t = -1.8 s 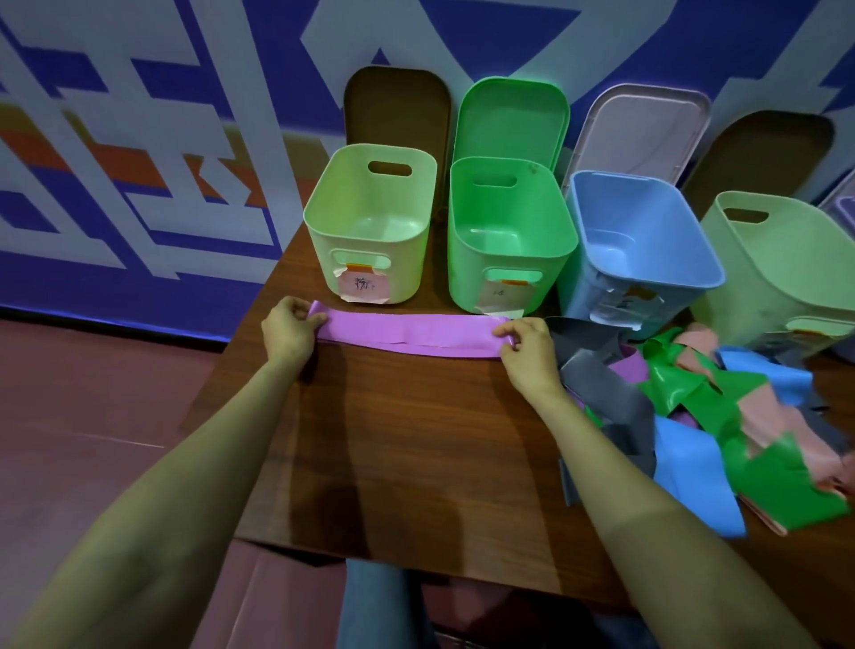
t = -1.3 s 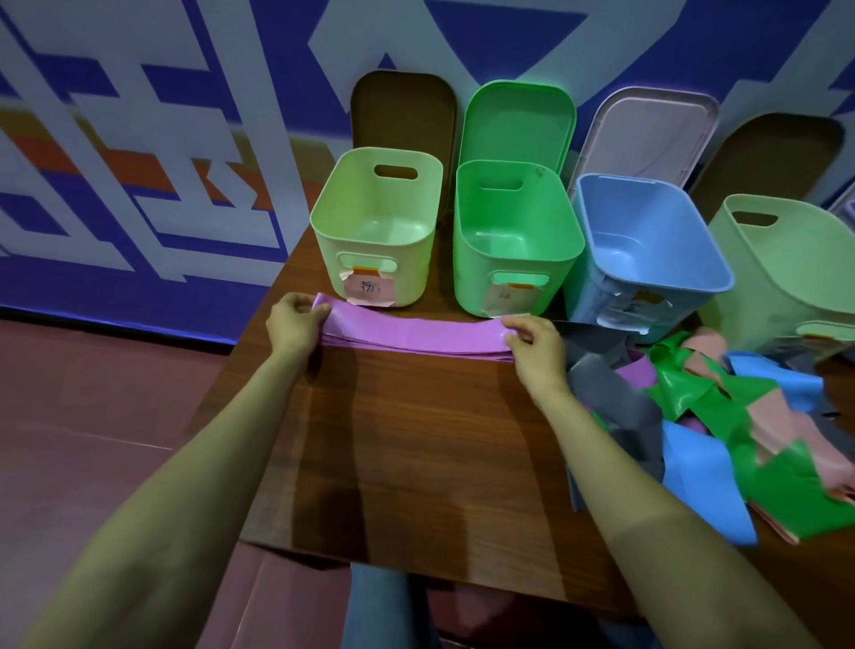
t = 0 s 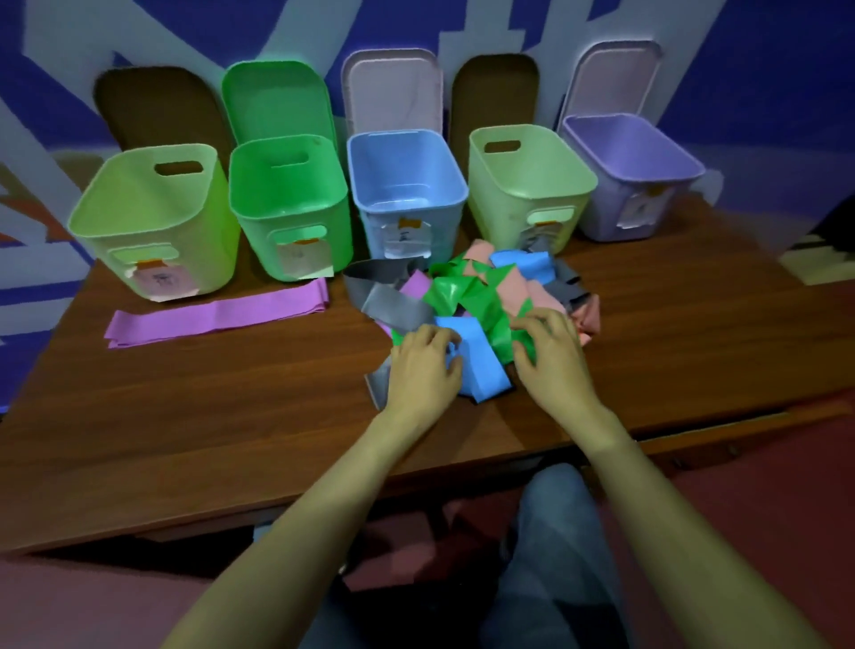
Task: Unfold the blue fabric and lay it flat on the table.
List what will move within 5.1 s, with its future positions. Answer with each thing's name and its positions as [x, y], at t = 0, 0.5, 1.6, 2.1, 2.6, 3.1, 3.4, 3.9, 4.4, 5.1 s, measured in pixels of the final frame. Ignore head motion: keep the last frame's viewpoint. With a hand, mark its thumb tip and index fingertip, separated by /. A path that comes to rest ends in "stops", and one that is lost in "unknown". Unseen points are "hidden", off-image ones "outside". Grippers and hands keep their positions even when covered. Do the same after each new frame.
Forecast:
blue fabric band: [474, 359] [474, 359] [474, 359] [474, 359] [474, 359] [474, 359] [474, 359] [474, 359] [474, 359] [444, 400]
green fabric band: hidden hidden hidden hidden [481, 318] [481, 318] [481, 318] [481, 318] [481, 318] [483, 345]
crumpled pink-purple fabric band: [417, 285] [417, 285] [445, 277] [422, 292] [401, 265] [423, 227] [427, 239] [407, 248] [438, 247] [471, 269]
gray fabric band: [387, 297] [387, 297] hidden hidden [445, 278] [404, 207] [414, 229] [444, 269] [474, 264] [451, 278]
left hand: [454, 354]/[454, 338] [397, 323]/[400, 311] [434, 289]/[423, 275] [431, 255]/[422, 264] [364, 249]/[377, 255] [400, 227]/[390, 227] [409, 237]/[401, 250] [424, 275]/[408, 276] [423, 286]/[377, 250] [430, 355]/[410, 346]
right hand: [521, 345]/[516, 330] [422, 288]/[421, 265] [475, 287]/[476, 269] [450, 301]/[451, 263] [453, 246]/[441, 256] [442, 250]/[442, 213] [484, 246]/[469, 232] [468, 255]/[470, 248] [513, 236]/[507, 246] [499, 311]/[495, 309]

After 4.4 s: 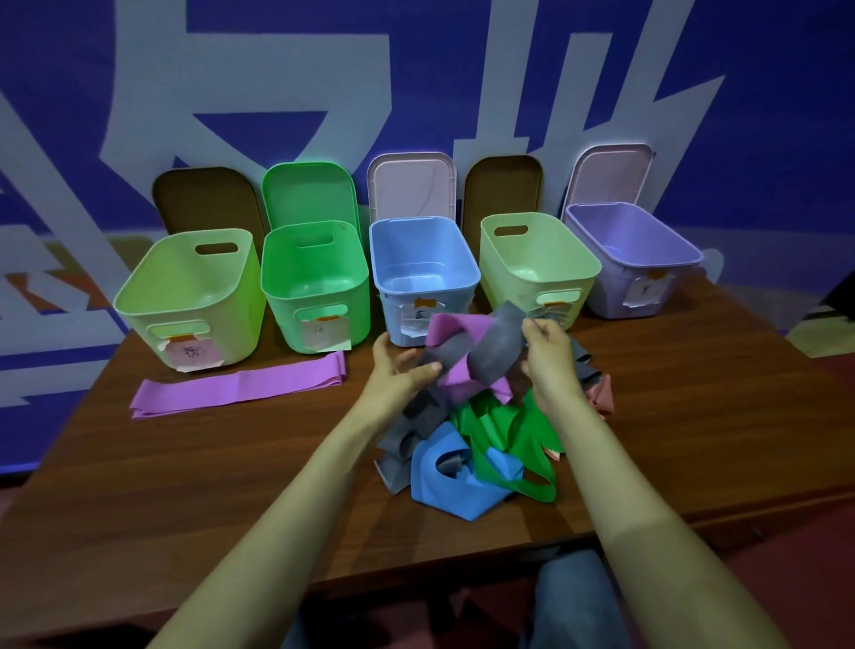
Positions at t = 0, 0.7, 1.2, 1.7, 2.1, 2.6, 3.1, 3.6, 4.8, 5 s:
blue fabric band: [457, 479] [459, 481] [445, 392] [432, 389] [420, 396] [456, 344] [488, 349] [477, 378] [252, 429] [267, 444]
green fabric band: [509, 450] [499, 432] [533, 436] [513, 485] stops
crumpled pink-purple fabric band: [461, 353] [467, 374] stops
gray fabric band: [489, 348] [444, 375] stops
left hand: [440, 367]/[396, 330] [445, 435]/[425, 424] [422, 317]/[433, 326] [412, 334]/[408, 321] [422, 361]/[434, 351] [451, 393]/[436, 370] [420, 383]/[417, 378] [393, 408]/[390, 387] [113, 460]/[134, 448] [157, 467]/[165, 452]
right hand: [525, 319]/[519, 328] [513, 390]/[509, 388] [531, 379]/[511, 359] [478, 386]/[469, 372] [464, 354]/[439, 338] [485, 308]/[480, 312] [569, 281]/[569, 289] [564, 328]/[566, 305] [367, 399]/[358, 398] [363, 412]/[361, 408]

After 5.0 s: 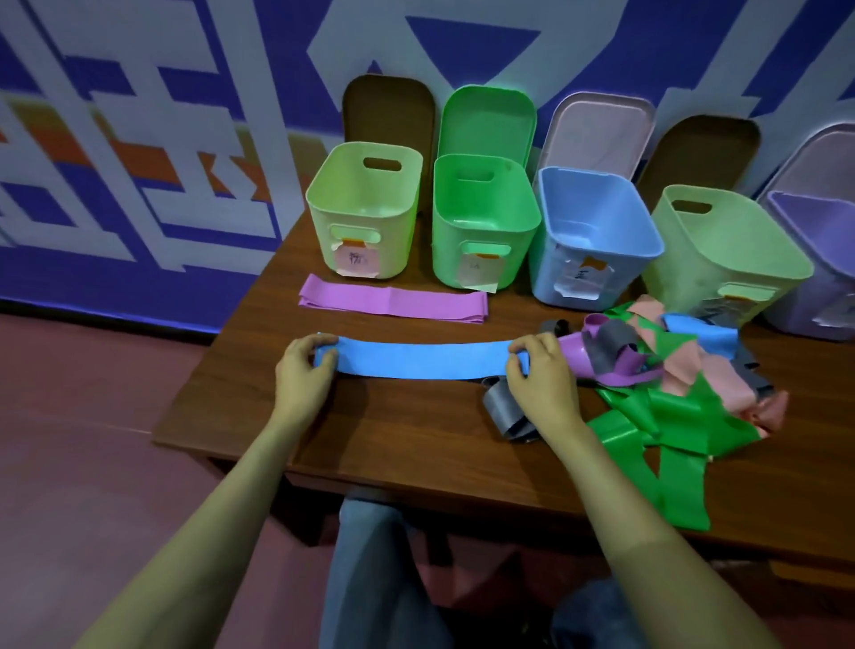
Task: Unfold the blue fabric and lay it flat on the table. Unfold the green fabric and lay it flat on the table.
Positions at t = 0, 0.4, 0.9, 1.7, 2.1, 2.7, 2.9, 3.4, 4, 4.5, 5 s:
blue fabric band: [421, 360] [384, 320] [386, 337] stops
green fabric band: [668, 472] [668, 472] [668, 472] [676, 448] [678, 426] [673, 431] [670, 423] [677, 423] [789, 330] [746, 325] [667, 385]
gray fabric band: [509, 409] [509, 409] [509, 409] [520, 395] [593, 385] [579, 387] [579, 389] [611, 419] [634, 431] stops
left hand: [327, 352]/[333, 341] [285, 312]/[293, 298] [288, 325]/[293, 314] [550, 418]/[511, 359] [607, 383]/[616, 352] [599, 416]/[589, 379] [614, 405]/[585, 365] [617, 431]/[614, 410] [769, 392]/[757, 361] [693, 312]/[719, 317] [628, 364]/[619, 353]
right hand: [517, 356]/[513, 351] [484, 320]/[474, 316] [479, 336]/[469, 335] [598, 443]/[606, 399] [677, 378]/[667, 366] [661, 436]/[671, 390] [677, 420]/[684, 417] [685, 425]/[686, 425] outside [793, 329]/[795, 326] [761, 354]/[753, 343]

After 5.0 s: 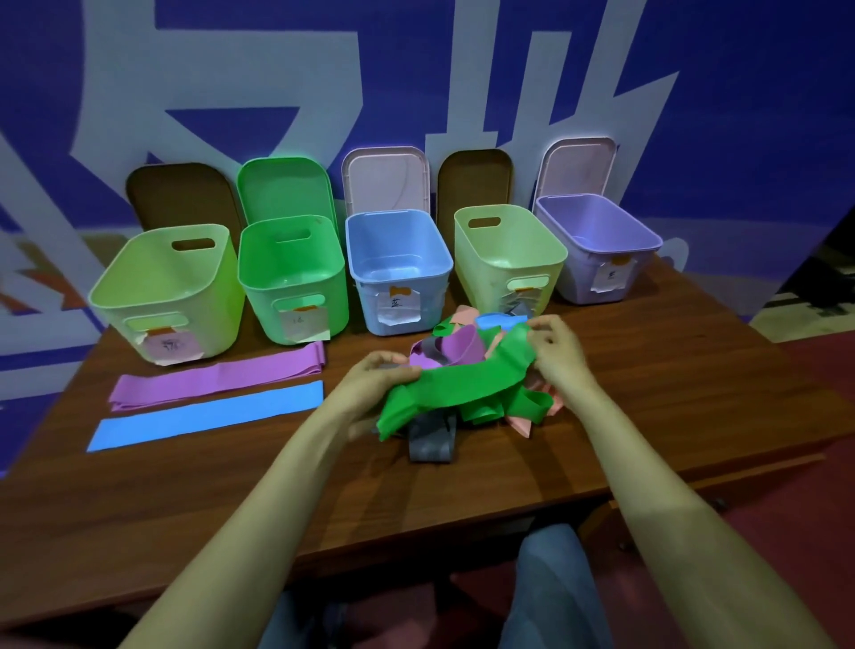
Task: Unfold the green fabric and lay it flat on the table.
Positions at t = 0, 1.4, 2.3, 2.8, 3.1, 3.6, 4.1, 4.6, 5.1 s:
green fabric band: [457, 383] [478, 349] [425, 414] [434, 430] [450, 396] [425, 377] [395, 393] [414, 392] [398, 394]
left hand: [422, 375]/[413, 367] [498, 335]/[484, 297] [404, 382]/[397, 370] [448, 366]/[448, 367] [440, 420]/[428, 407] [382, 417]/[372, 411] [326, 416]/[323, 419] [323, 410]/[315, 418] [286, 412]/[278, 414]
right hand: [532, 333]/[525, 325] [473, 301]/[472, 291] [482, 365]/[465, 338] [460, 361]/[455, 356] [480, 309]/[471, 308] [490, 300]/[479, 302] [493, 324]/[483, 329] [504, 350]/[502, 346] [503, 358]/[496, 340]

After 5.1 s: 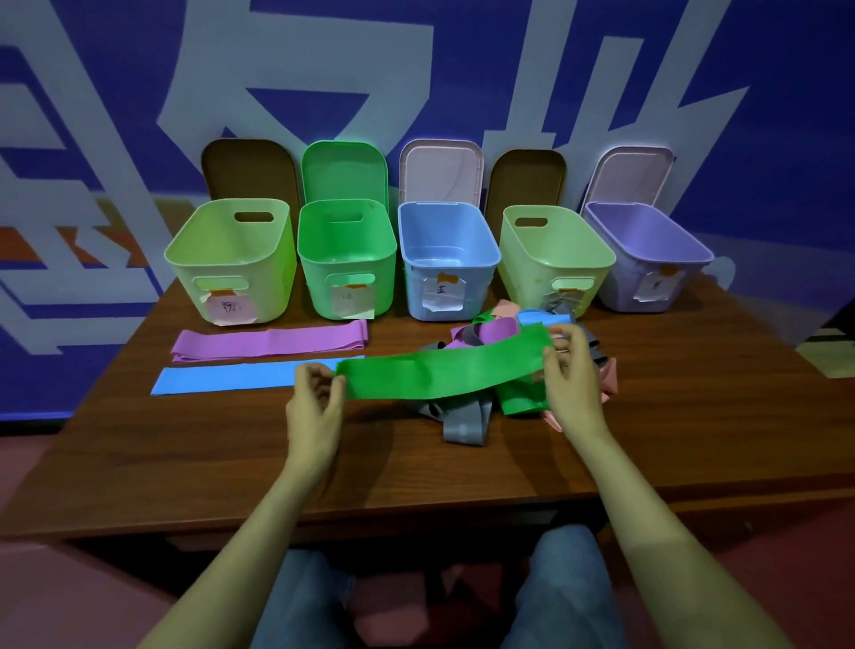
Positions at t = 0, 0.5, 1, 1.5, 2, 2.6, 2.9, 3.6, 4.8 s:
green fabric band: [445, 372] [269, 388] [256, 415] [259, 414] [240, 415] stops
green fabric band: [520, 396] [520, 396] [520, 396] [520, 396] [520, 396] [521, 383] [508, 333] [493, 298] [448, 333]
left hand: [338, 377]/[331, 377] [133, 401]/[133, 404] [128, 419]/[125, 426] [136, 417]/[133, 415] [448, 427]/[443, 419] [512, 396]/[506, 386] [499, 312]/[509, 312] [448, 287]/[444, 288] [392, 329]/[395, 322]
right hand: [549, 349]/[544, 331] [385, 377]/[374, 373] [352, 402]/[347, 405] [348, 401]/[350, 401] [465, 417]/[462, 406] [565, 395]/[570, 376] [525, 360]/[529, 318] [529, 281]/[528, 276] [534, 328]/[529, 319]

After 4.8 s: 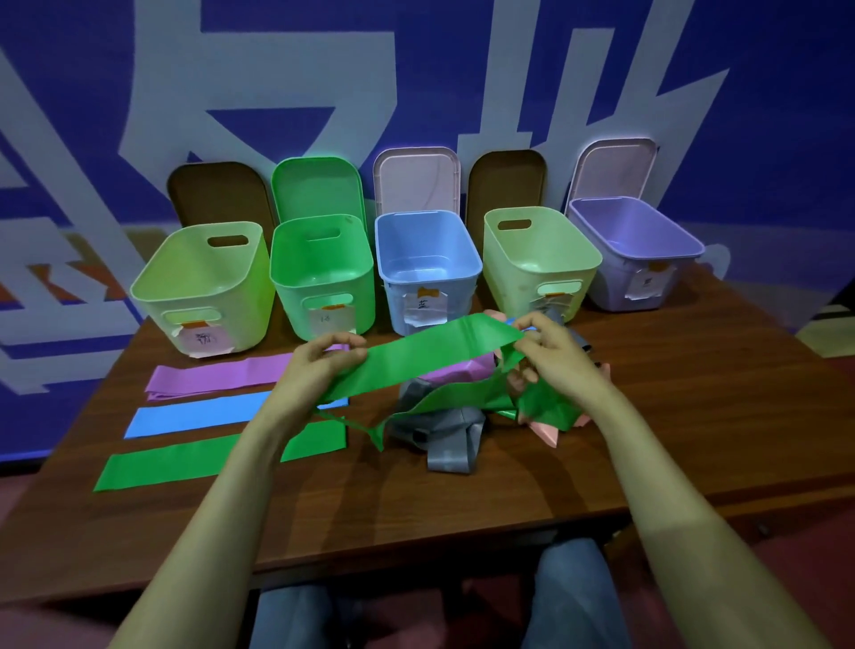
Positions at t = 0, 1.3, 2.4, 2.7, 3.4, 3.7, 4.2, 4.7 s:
green fabric band: [425, 356] [423, 443] [471, 415] [402, 422] [230, 451] [233, 451] [251, 448] [227, 451]
left hand: [365, 356]/[368, 348] [405, 432]/[382, 447] [371, 423]/[363, 428] [275, 419]/[272, 430] [105, 453]/[99, 463] [109, 454]/[101, 463] [149, 456]/[143, 449] [451, 461]/[449, 451]
right hand: [516, 344]/[510, 336] [459, 432]/[464, 432] [581, 371]/[581, 371] [527, 412]/[516, 400] [335, 432]/[331, 435] [336, 430]/[333, 433] [328, 424]/[329, 412] [496, 460]/[492, 449]

